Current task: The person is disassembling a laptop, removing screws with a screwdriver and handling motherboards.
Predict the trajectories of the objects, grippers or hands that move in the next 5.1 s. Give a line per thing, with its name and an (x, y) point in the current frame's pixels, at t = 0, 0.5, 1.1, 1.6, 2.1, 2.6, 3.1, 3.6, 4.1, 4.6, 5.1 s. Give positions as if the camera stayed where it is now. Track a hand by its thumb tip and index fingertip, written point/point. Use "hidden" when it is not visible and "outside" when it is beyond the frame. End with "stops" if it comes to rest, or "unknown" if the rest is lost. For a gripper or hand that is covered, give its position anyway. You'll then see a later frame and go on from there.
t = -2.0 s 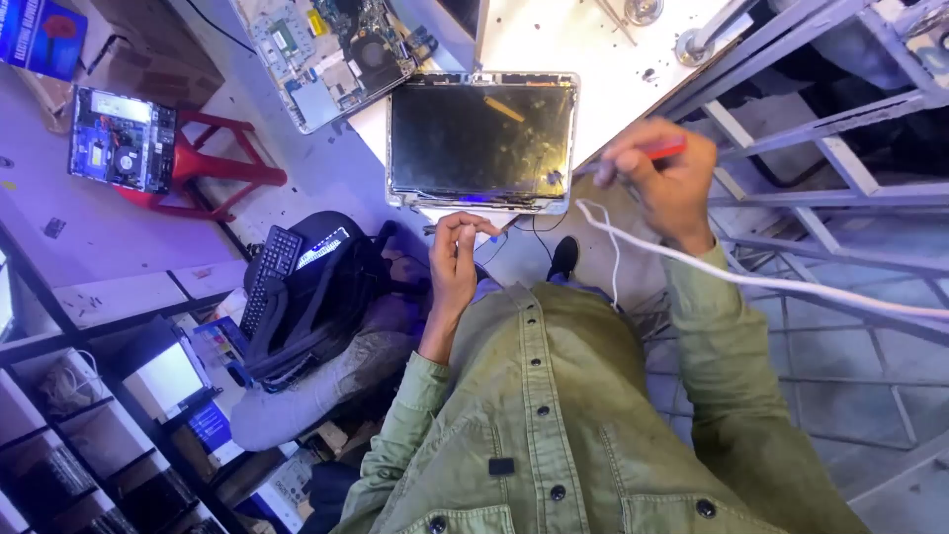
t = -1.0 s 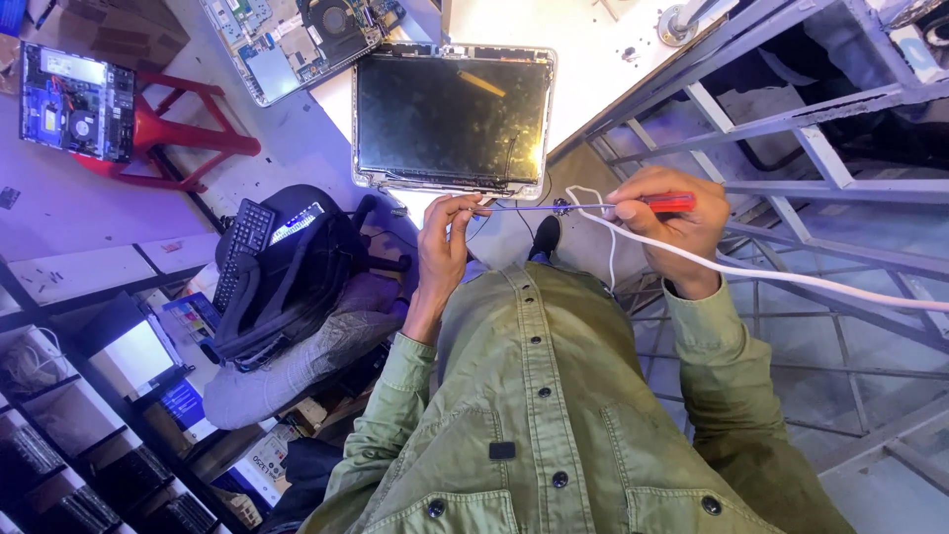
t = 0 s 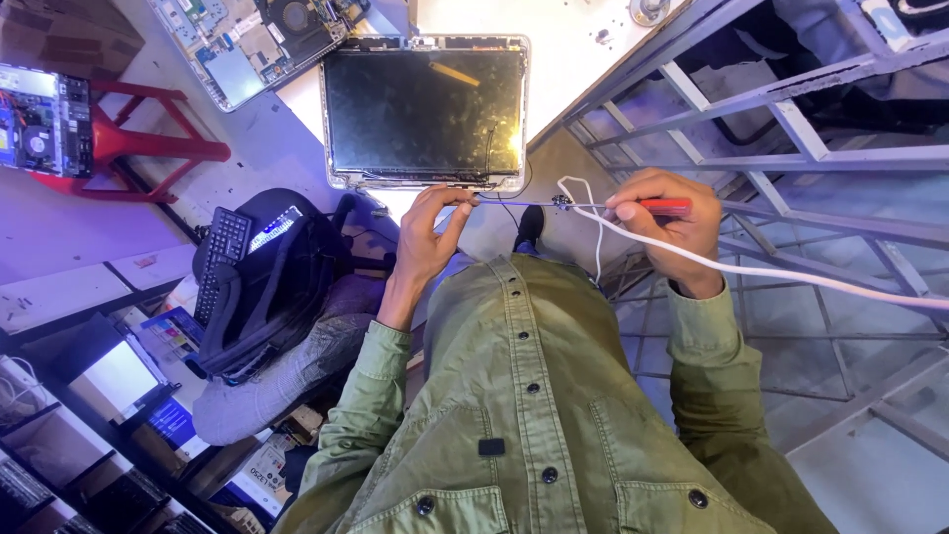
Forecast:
red-handled screwdriver: (596, 205) (648, 173) (620, 152) (599, 152) (589, 154) (577, 151) (535, 160) (521, 173) (515, 172) (515, 170) (658, 85)
left hand: (470, 205)/(471, 196) (446, 168)/(458, 145) (518, 191)/(512, 167) (519, 192)/(515, 175) (520, 192)/(516, 175) (517, 188)/(517, 173) (515, 164)/(511, 180) (526, 167)/(530, 162) (527, 169)/(531, 163) (527, 166)/(532, 158) (365, 206)/(353, 196)
right hand: (614, 201)/(614, 205) (669, 171)/(661, 169) (633, 139)/(638, 150) (604, 144)/(612, 150) (594, 145)/(602, 149) (564, 152)/(583, 148) (499, 182)/(548, 156) (515, 194)/(521, 115) (515, 185)/(507, 166) (516, 169)/(523, 154) (706, 92)/(727, 104)

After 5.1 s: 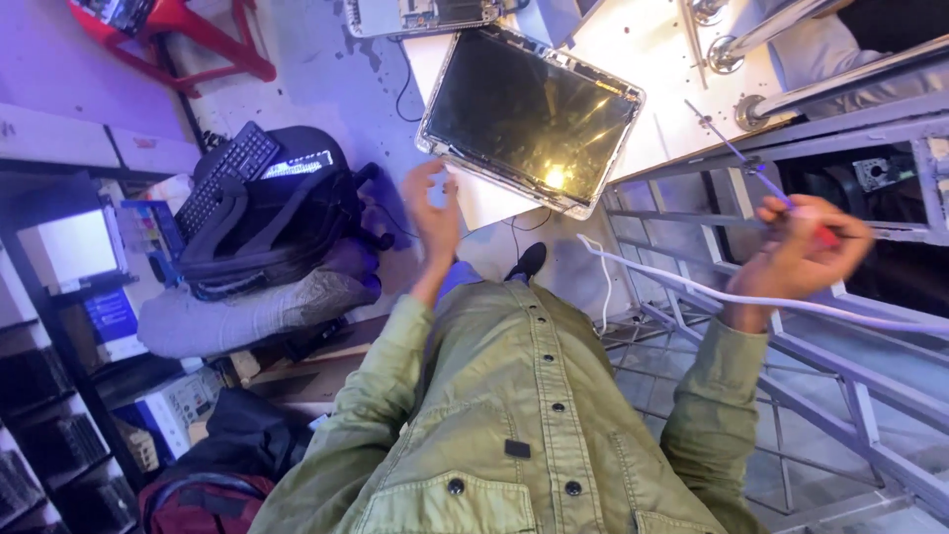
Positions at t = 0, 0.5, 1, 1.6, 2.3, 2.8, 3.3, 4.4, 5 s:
red-handled screwdriver: (768, 182) (675, 138) (669, 136) (675, 142) (691, 195) (690, 231) (683, 221) (716, 188) (628, 89)
silver laptop base with motherboard: (420, 7) (420, 7) (420, 7) outside outside (360, 71) (436, 134) (533, 134) (522, 114)
left hand: (447, 177)/(443, 163) (429, 141)/(425, 136) (432, 142)/(432, 136) outside (317, 15)/(318, 3) (365, 171)/(348, 144) (456, 227)/(433, 193) (573, 193)/(545, 187) (530, 194)/(533, 192)
right hand: (809, 204)/(821, 221) (688, 182)/(703, 184) (675, 161)/(691, 155) (690, 185)/(700, 185) (725, 240)/(722, 224) (744, 254)/(729, 239) (753, 232)/(736, 227) (808, 182)/(786, 181) (654, 68)/(648, 81)

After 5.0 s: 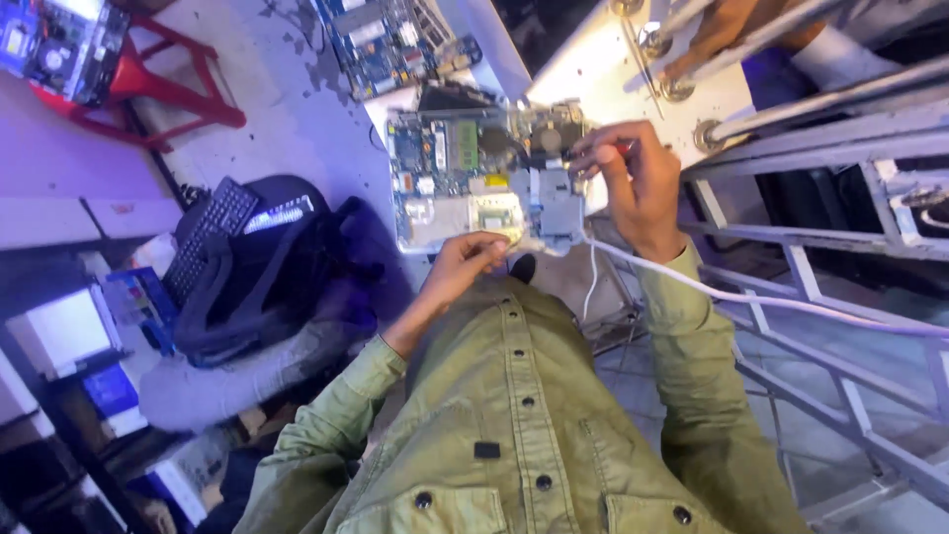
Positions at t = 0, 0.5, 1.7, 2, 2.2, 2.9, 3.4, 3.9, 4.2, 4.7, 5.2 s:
red-handled screwdriver: (581, 160) (527, 136) (533, 123) (533, 125) (535, 123) (529, 119) (529, 114) (528, 112) (515, 119) (519, 109) (531, 105)
silver laptop base with motherboard: (486, 178) (461, 177) stops
left hand: (506, 245)/(508, 240) (479, 187)/(483, 167) (473, 183)/(478, 165) (473, 182)/(478, 164) (472, 179)/(477, 162) (474, 176)/(478, 161) (473, 179)/(478, 165) (469, 173)/(473, 164) (488, 141)/(502, 133) (518, 157)/(518, 150) (518, 153)/(519, 147)
right hand: (602, 144)/(600, 149) (545, 130)/(549, 135) (557, 113)/(556, 123) (557, 114)/(556, 125) (560, 113)/(558, 124) (552, 111)/(547, 124) (577, 96)/(562, 110) (553, 84)/(539, 126) (551, 111)/(526, 131) (573, 86)/(540, 107) (527, 113)/(534, 75)

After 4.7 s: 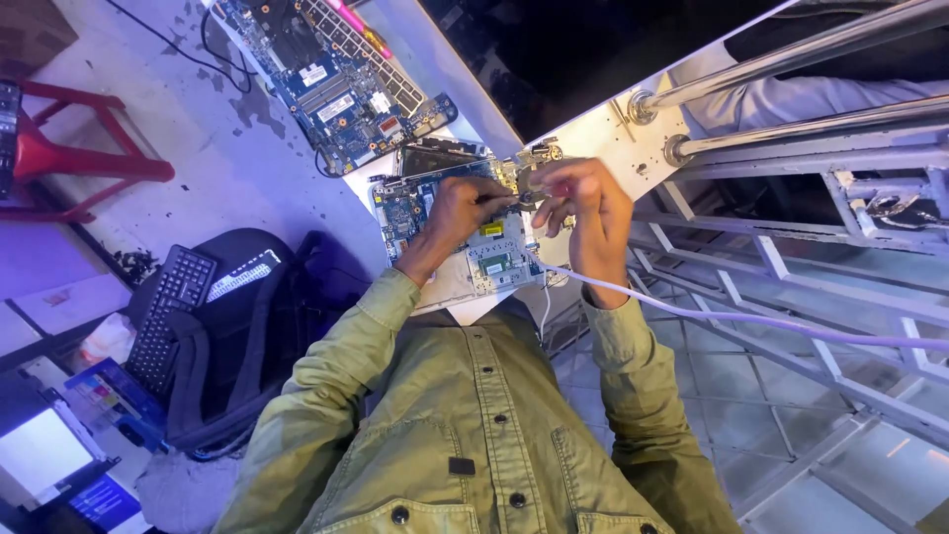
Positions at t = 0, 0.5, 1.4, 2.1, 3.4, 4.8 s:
red-handled screwdriver: (537, 194) (548, 187) (555, 187) (548, 185) (542, 184) (523, 186)
left hand: (513, 204)/(511, 197) (514, 203)/(514, 196) (513, 199)/(515, 187) (504, 199)/(519, 187) (514, 198)/(513, 191) (476, 190)/(487, 177)
right hand: (595, 175)/(553, 184) (547, 200)/(543, 156) (566, 177)/(551, 144) (561, 175)/(554, 174) (559, 177)/(530, 174) (537, 182)/(513, 179)

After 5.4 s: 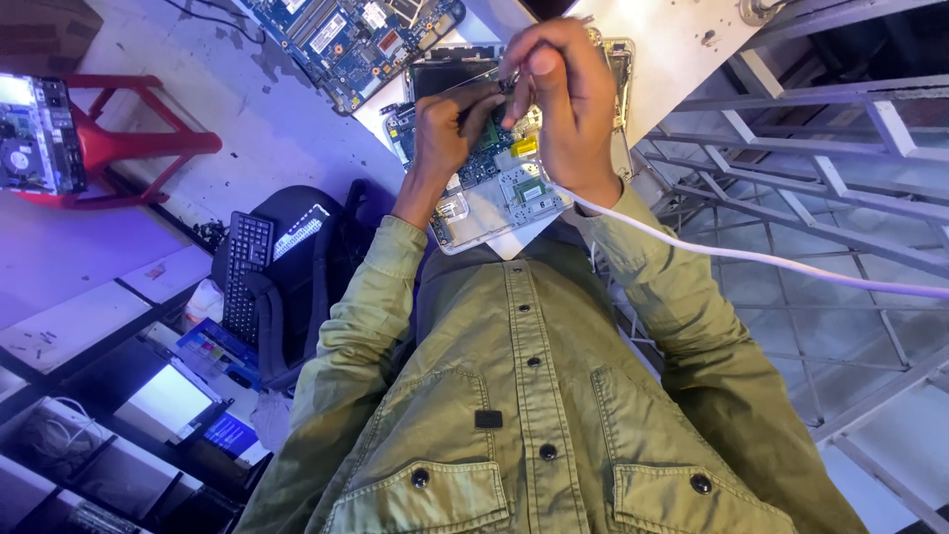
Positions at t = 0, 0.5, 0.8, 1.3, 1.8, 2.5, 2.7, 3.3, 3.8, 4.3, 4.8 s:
red-handled screwdriver: (515, 77) (501, 82) (510, 78) (517, 80) (516, 95) (532, 97) (531, 98) hidden hidden (531, 86) (524, 112)
silver laptop base with motherboard: (494, 157) (494, 155) (493, 159) (493, 157) (493, 161) (493, 159) (492, 161) (508, 155) (532, 149) (514, 146) (514, 151)
left hand: (497, 102)/(502, 90) (512, 100)/(497, 97) (507, 96)/(488, 100) (510, 109)/(510, 92) (498, 103)/(499, 107) (506, 123)/(509, 110) (505, 122)/(510, 112) (580, 98)/(572, 90) (736, 73)/(726, 66) (436, 190)/(430, 189) (486, 163)/(479, 168)
right hand: (542, 55)/(514, 59) (495, 68)/(490, 85) (493, 88)/(491, 53) (517, 71)/(496, 51) (530, 104)/(496, 16) (538, 104)/(523, 100) (535, 104)/(519, 104) (497, 106)/(492, 123) (515, 112)/(499, 82) (523, 117)/(508, 66) (511, 130)/(494, 70)

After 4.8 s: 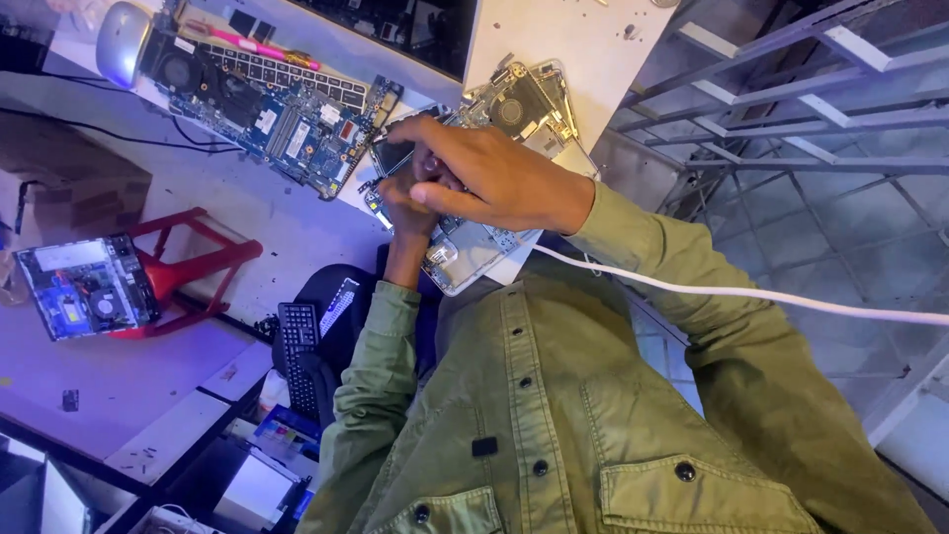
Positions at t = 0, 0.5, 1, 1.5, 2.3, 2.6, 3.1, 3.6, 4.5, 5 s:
red-handled screwdriver: (430, 168) (440, 191) (445, 171) (477, 151) (500, 113) (497, 114) (455, 129) (461, 136) (452, 140) hidden
left hand: (454, 208)/(451, 214) (457, 185)/(456, 196) (461, 189)/(450, 191) (481, 176)/(451, 134) (478, 182)/(431, 124) (477, 181)/(433, 125) (476, 171)/(437, 126) (476, 157)/(478, 148) (468, 139)/(452, 146) (475, 146)/(478, 144)
right hand: (421, 186)/(395, 142) (420, 209)/(403, 180) (436, 178)/(412, 159) (476, 145)/(453, 147) (498, 101)/(485, 121) (492, 105)/(480, 123) (456, 116)/(452, 112) (453, 110)/(456, 163) (447, 149)/(437, 126) (449, 109)/(439, 146)

